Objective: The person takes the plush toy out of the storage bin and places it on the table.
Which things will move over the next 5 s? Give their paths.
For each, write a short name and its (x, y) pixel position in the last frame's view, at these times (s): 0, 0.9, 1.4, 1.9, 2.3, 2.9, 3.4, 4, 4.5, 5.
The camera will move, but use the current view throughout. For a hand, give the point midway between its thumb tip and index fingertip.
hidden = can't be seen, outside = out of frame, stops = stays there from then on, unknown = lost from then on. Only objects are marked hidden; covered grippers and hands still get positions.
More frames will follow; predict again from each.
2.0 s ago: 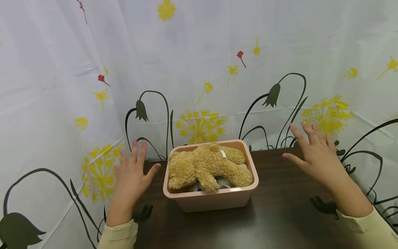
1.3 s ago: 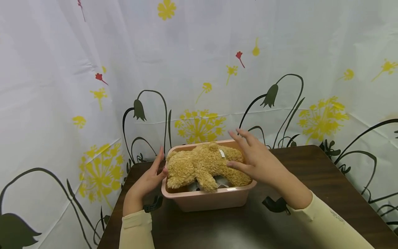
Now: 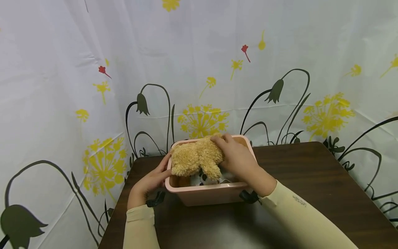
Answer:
tan teddy bear: (202, 156) (239, 119) (296, 100) (316, 110) (328, 115) (319, 138) (313, 144) (317, 144) (315, 143) (308, 149)
left hand: (167, 159) (170, 165) stops
right hand: (207, 151) (245, 123) (291, 107) unknown

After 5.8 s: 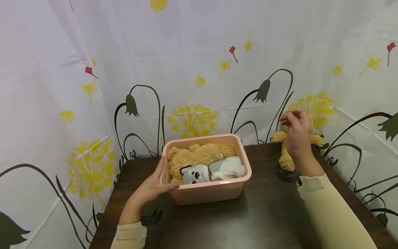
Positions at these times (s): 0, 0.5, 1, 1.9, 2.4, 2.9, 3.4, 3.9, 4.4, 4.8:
tan teddy bear: (198, 154) (198, 154) (198, 154) (184, 156) (190, 154) (194, 148) (195, 144) (224, 119) (284, 102) (288, 113)
right hand: (279, 113) (199, 112) (179, 151) (190, 159) (196, 154) (199, 152) (198, 152) (207, 117) (271, 101) (273, 105)

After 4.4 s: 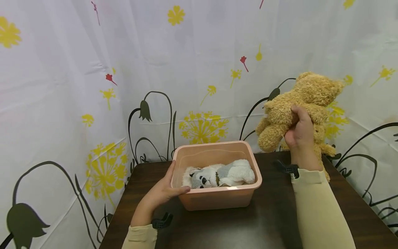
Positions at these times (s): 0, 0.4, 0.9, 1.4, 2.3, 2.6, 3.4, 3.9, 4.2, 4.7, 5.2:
tan teddy bear: (295, 107) (299, 117) (289, 126) (274, 139) (266, 144) (264, 144) (248, 149) stops
gray and white plush husky: (221, 176) (221, 176) (221, 176) (221, 176) (221, 176) (221, 176) (221, 176) (221, 176) (221, 176) (206, 176) (205, 177)
right hand: (281, 107) (283, 112) (276, 122) (264, 133) (255, 146) (252, 146) (261, 145) (246, 115) (202, 142) (211, 175) (215, 175)

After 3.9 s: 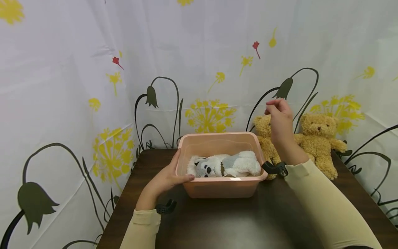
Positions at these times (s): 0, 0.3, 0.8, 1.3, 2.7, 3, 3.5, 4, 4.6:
gray and white plush husky: (226, 166) (226, 166) (219, 167) (218, 167) (282, 132) (318, 136) (359, 159) (362, 183) (361, 183)
right hand: (256, 106) (208, 133) (216, 166) (220, 166) (280, 134) (308, 140) (343, 160) (353, 181) (349, 186)

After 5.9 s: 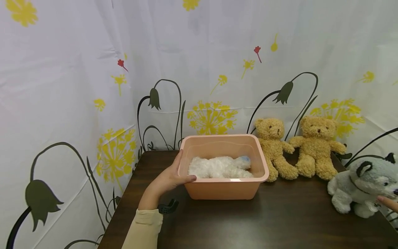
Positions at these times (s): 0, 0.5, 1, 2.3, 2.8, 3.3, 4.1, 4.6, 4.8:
white teddy bear: (220, 168) (220, 168) (220, 168) (209, 169) (208, 167) (212, 168) (211, 155) (238, 120) (259, 118)

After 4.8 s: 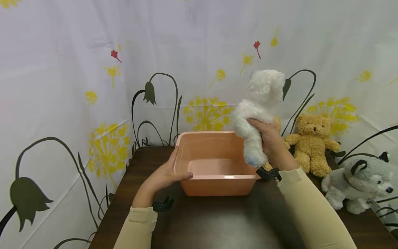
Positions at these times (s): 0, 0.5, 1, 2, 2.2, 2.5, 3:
white teddy bear: (257, 115) (316, 133) (306, 153) (290, 182) stops
right hand: (241, 116) (303, 130) unknown

